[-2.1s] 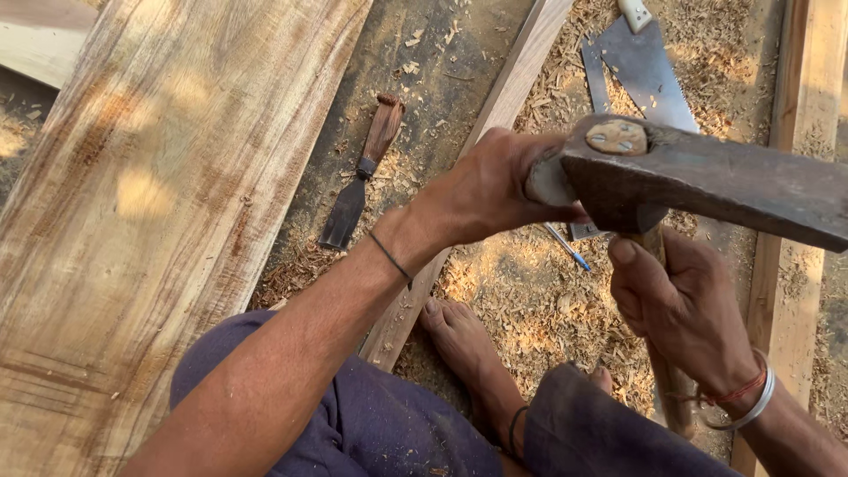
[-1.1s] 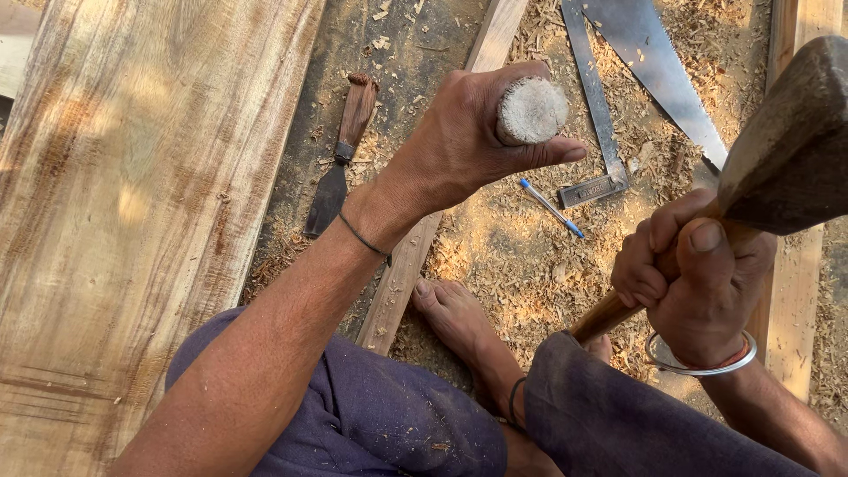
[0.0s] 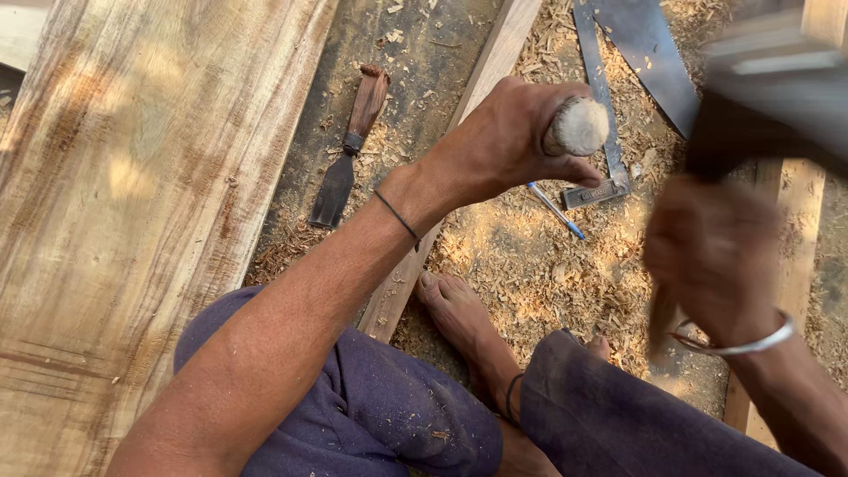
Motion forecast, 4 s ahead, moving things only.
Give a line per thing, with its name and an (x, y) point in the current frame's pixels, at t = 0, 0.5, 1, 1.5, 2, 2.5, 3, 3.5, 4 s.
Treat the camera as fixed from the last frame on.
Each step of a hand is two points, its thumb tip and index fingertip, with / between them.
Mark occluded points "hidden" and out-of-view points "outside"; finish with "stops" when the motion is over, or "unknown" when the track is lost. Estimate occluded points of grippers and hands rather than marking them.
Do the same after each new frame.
narrow chisel with pale wooden handle: (574, 130) (569, 127) (540, 35) (501, 71) (493, 124) (418, 226) (414, 187) (417, 185) (414, 174)
adze hammer with wooden handle: (729, 179) (812, 198) (732, 248) (756, 278) (758, 287) (770, 273) (799, 251) (791, 242) (803, 237)
left hand: (590, 188)/(593, 126) (595, 175)/(578, 139) (626, 59)/(591, 36) (574, 87)/(535, 86) (563, 149)/(512, 158) (482, 242)/(473, 220) (491, 196)/(477, 174) (491, 194)/(480, 184) (489, 185)/(476, 167)
right hand: (586, 201)/(566, 235) (432, 290)/(424, 294) (648, 258)/(645, 273) (669, 240)/(660, 278) (675, 237)/(665, 279) (680, 219)/(661, 261) (707, 191)/(687, 239) (702, 182)/(683, 228) (708, 174)/(684, 225)

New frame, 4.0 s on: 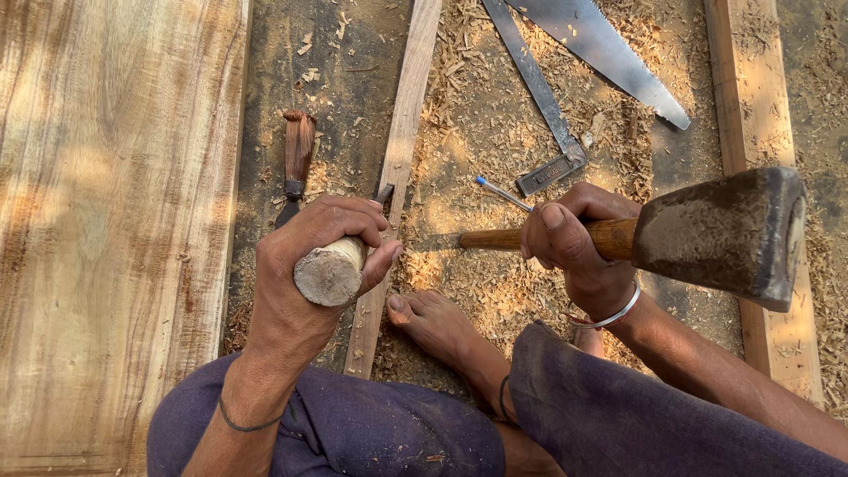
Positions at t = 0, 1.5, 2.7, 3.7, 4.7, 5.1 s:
narrow chisel with pale wooden handle: (339, 262) (430, 160) (469, 139) (468, 162) (436, 137) (382, 178)
adze hammer with wooden handle: (629, 238) (748, 142) (834, 232) (588, 153) (681, 260) (667, 273)
left hand: (399, 253)/(383, 244) (474, 184)/(449, 150) (515, 162)/(494, 137) (512, 180)/(487, 164) (474, 171)/(460, 154) (440, 186)/(416, 186)
right hand: (552, 207)/(556, 242) (590, 193)/(609, 196) outside/(801, 174) (571, 197)/(603, 242) (608, 242)/(611, 265) (593, 249)/(594, 271)

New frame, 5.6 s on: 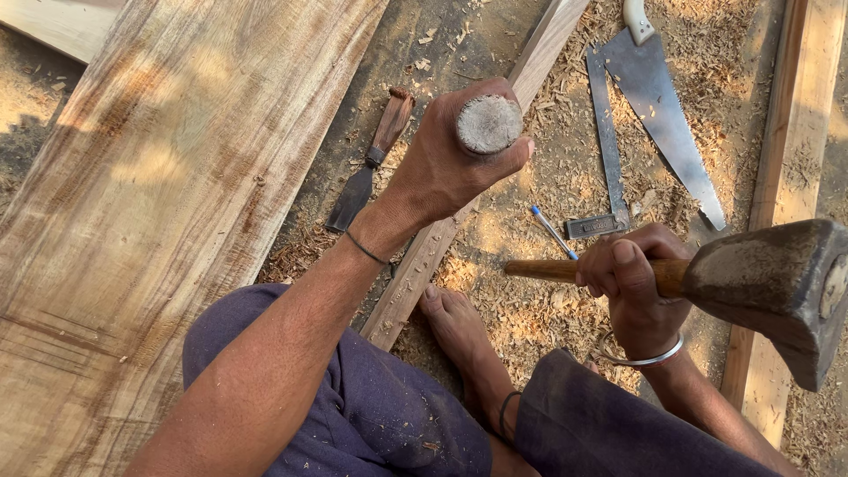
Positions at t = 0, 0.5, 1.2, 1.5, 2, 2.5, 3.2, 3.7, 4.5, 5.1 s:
narrow chisel with pale wooden handle: (488, 127) (485, 125) (489, 129) (483, 122) (477, 129) (477, 140) (477, 146) (499, 148) (513, 162) (499, 188)
adze hammer with wooden handle: (678, 278) (686, 282) (683, 284) (715, 203) (696, 107) (669, 156) (715, 185) (758, 227) (666, 181) (621, 230)
left hand: (534, 145)/(510, 142) (532, 143)/(506, 142) (534, 150)/(510, 148) (528, 146)/(504, 143) (519, 152)/(503, 147) (519, 160)/(503, 152) (514, 167)/(496, 156) (532, 170)/(525, 152) (543, 185)/(534, 158) (543, 187)/(537, 169)
right hand: (628, 247)/(617, 269) (635, 246)/(623, 268) (632, 250)/(623, 273) (670, 200)/(651, 218) (663, 148)/(650, 190) (662, 178)/(625, 182) (617, 183)/(620, 249) (682, 188)/(667, 233) (639, 196)/(643, 250) (585, 241)/(594, 267)

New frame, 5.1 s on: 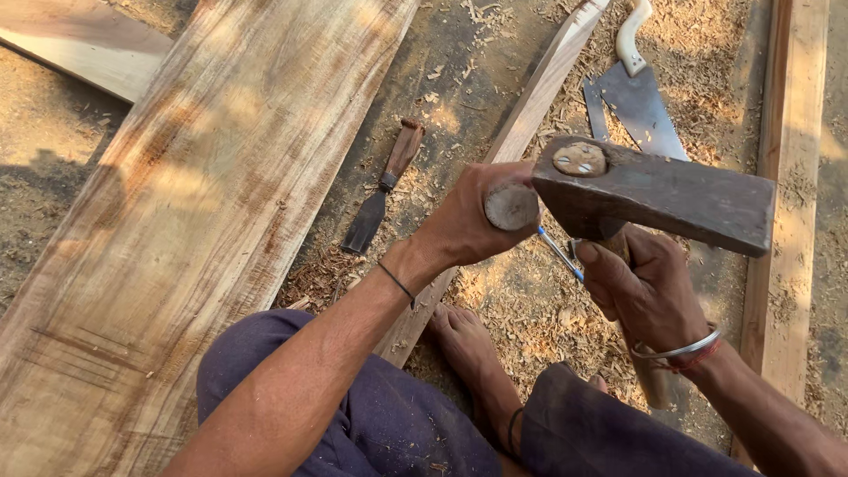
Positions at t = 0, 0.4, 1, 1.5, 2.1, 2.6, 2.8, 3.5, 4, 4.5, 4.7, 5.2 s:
narrow chisel with pale wooden handle: (509, 204) (546, 97) (508, 132) (550, 202) (539, 215) (547, 150) (565, 158) (533, 162) (554, 175) (545, 148) (465, 188) (460, 159)
adze hammer with wooden handle: (619, 238) (680, 289) (698, 291) (685, 290) (650, 253) (688, 285) (688, 286) (684, 287) (675, 283) (676, 284) (674, 282) (663, 280)
left hand: (548, 202)/(542, 187) (566, 122)/(560, 122) (557, 146)/(534, 152) (582, 210)/(569, 196) (569, 225)/(560, 209) (581, 178)/(561, 169) (591, 187)/(580, 151) (575, 173)/(551, 177) (587, 215)/(566, 156) (576, 171)/(563, 142) (498, 113)/(486, 106) (466, 151)/(453, 124)
right hand: (587, 249)/(597, 272) (626, 258)/(623, 287) (650, 261)/(639, 286) (639, 264)/(635, 290) (602, 255)/(614, 238) (638, 261)/(641, 288) (636, 263)/(635, 286) (634, 262)/(633, 285) (626, 260)/(625, 281) (629, 260)/(627, 281) (627, 259)/(625, 281) (618, 258)/(618, 279)

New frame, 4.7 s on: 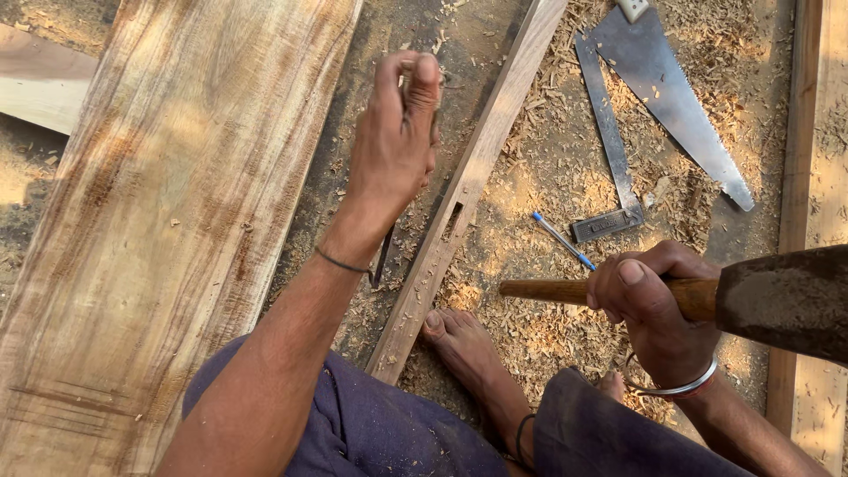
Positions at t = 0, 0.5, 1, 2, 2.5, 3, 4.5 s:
narrow chisel with pale wooden handle: (400, 186) (406, 140) (359, 210) stops
wide chisel with reddish-brown handle: (337, 193) (337, 193) (399, 89) (425, 139) (434, 138) (434, 137) (449, 163)
adze hammer with wooden handle: (706, 298) (689, 296) (688, 299) (677, 295) (674, 302) stops
left hand: (432, 73)/(423, 65) (424, 126)/(404, 94) (414, 101)/(398, 50) (503, 122)/(486, 146) (510, 123)/(490, 152) (511, 124)/(490, 152) (510, 174)/(478, 192)
right hand: (633, 266)/(632, 296) (619, 265)/(622, 294) (618, 267)/(618, 294) (609, 264)/(610, 291) (606, 267)/(608, 296) stops

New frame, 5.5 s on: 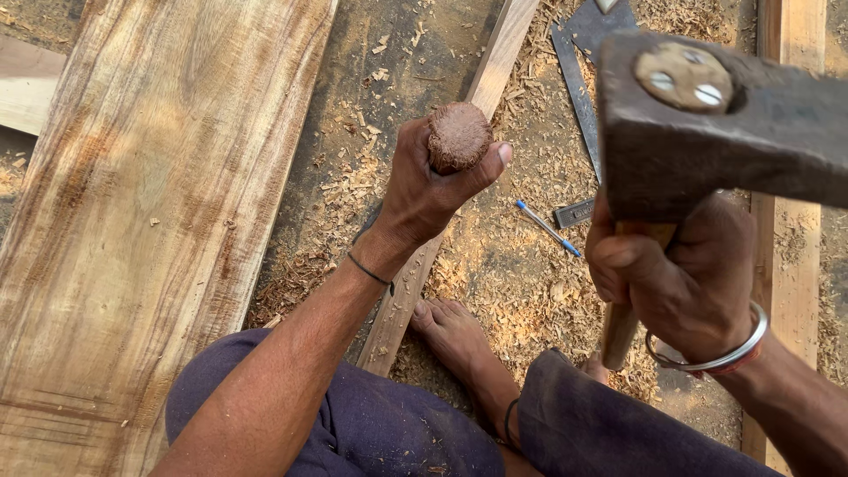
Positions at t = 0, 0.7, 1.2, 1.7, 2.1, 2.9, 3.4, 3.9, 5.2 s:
wide chisel with reddish-brown handle: (457, 142) (481, 172) (483, 157) (488, 154) (477, 160) (500, 150) (473, 117) (455, 97) (446, 139)
adze hammer with wooden handle: (649, 219) (630, 195) (630, 158) (634, 150) (621, 160) (756, 246) (654, 201) (682, 236) (560, 170)
left hand: (509, 154)/(483, 168) (530, 197)/(524, 169) (526, 186)/(514, 169) (528, 183)/(517, 168) (526, 185)/(519, 163) (527, 185)/(521, 158) (519, 135)/(505, 125) (501, 110)/(491, 110) (499, 156)/(491, 137)
right hand: (413, 300)/(411, 301) (430, 311)/(425, 302) (424, 317)/(417, 301) (427, 313)/(421, 302) (431, 309)/(428, 299) (421, 310)/(415, 293) (604, 225)/(603, 252) (627, 217)/(628, 249) (538, 188)/(539, 204)

